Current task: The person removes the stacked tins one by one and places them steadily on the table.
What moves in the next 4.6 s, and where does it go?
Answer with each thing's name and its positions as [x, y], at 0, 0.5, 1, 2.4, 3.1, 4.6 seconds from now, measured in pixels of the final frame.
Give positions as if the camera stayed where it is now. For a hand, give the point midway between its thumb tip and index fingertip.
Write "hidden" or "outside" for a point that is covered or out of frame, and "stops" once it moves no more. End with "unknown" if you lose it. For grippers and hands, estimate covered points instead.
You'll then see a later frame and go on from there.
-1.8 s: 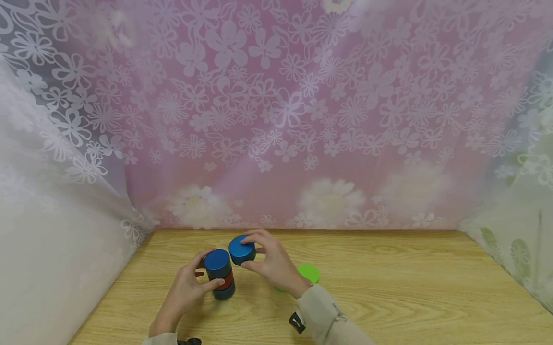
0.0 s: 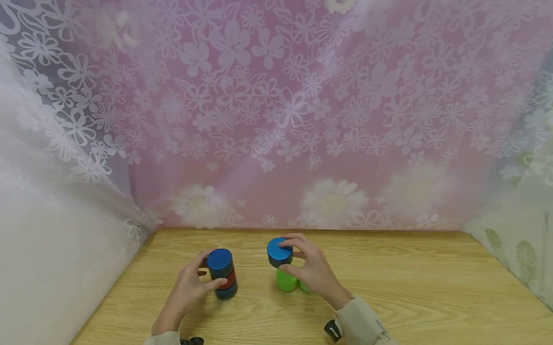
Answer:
blue round tin: [280, 252] [290, 253] [298, 254] [320, 261] [328, 266] [334, 279]
right hand: [283, 256] [294, 258] [302, 259] [323, 265] [331, 270] [342, 284]

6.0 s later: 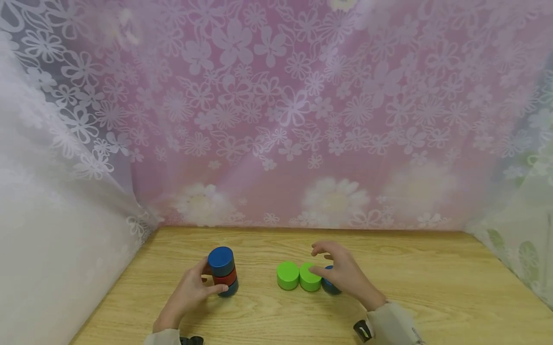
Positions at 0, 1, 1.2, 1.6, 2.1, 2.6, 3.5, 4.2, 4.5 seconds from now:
right hand: [315, 261] [268, 258] [261, 259] [254, 258] [245, 255] [238, 257] [229, 257] [225, 260] [223, 262]

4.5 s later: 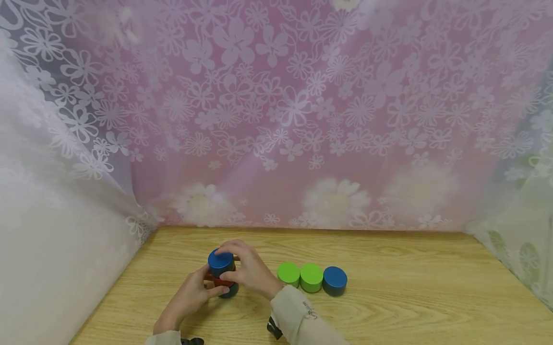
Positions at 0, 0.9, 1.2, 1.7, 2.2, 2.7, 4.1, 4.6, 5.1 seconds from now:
blue round tin: [221, 262] [234, 258] [241, 258] [254, 258] [262, 255] [280, 250] [315, 249] [325, 253] [331, 257]
right hand: [223, 263] [237, 263] [244, 263] [256, 262] [263, 259] [281, 254] [317, 254] [329, 258] [336, 263]

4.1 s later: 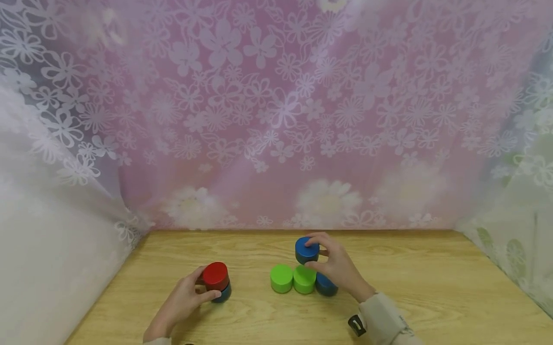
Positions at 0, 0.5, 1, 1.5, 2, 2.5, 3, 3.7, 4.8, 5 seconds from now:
blue round tin: [307, 250] [317, 254] [323, 258] [331, 260] [339, 262] [344, 265] [348, 268] [351, 274] [351, 285] [351, 285]
right hand: [309, 255] [321, 259] [327, 263] [337, 266] [345, 268] [351, 271] [355, 273] [359, 280] [352, 276] [342, 263]

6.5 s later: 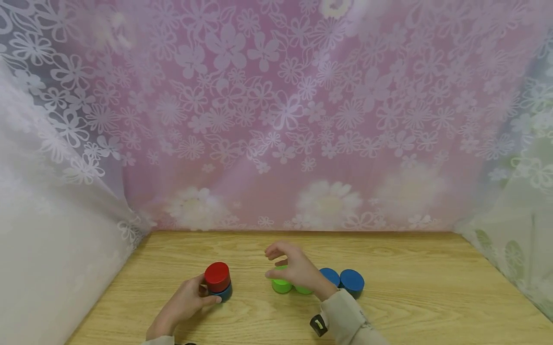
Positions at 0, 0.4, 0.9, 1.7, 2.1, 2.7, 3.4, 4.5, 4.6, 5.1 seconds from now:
red round tin: [217, 276] [217, 276] [217, 276] [217, 276] [217, 276] [217, 276] [219, 275] [226, 274] [229, 273] [242, 271]
right hand: [270, 264] [259, 270] [250, 272] [238, 272] [231, 272] [227, 272] [225, 273] [231, 271] [233, 271] [245, 272]

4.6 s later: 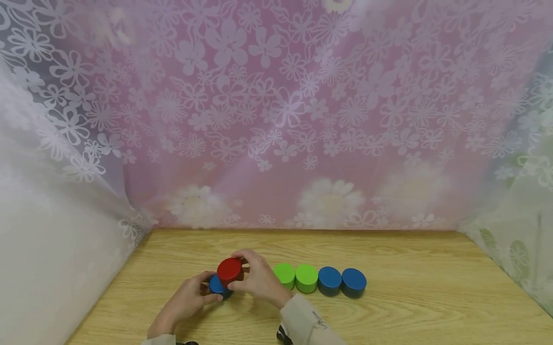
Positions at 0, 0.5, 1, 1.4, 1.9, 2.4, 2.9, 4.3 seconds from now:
red round tin: [230, 271] [243, 270] [253, 267] [262, 264] [276, 260] [283, 261] [291, 262] [317, 260]
right hand: [234, 270] [246, 271] [255, 268] [264, 265] [277, 259] [285, 261] [293, 262] [318, 261]

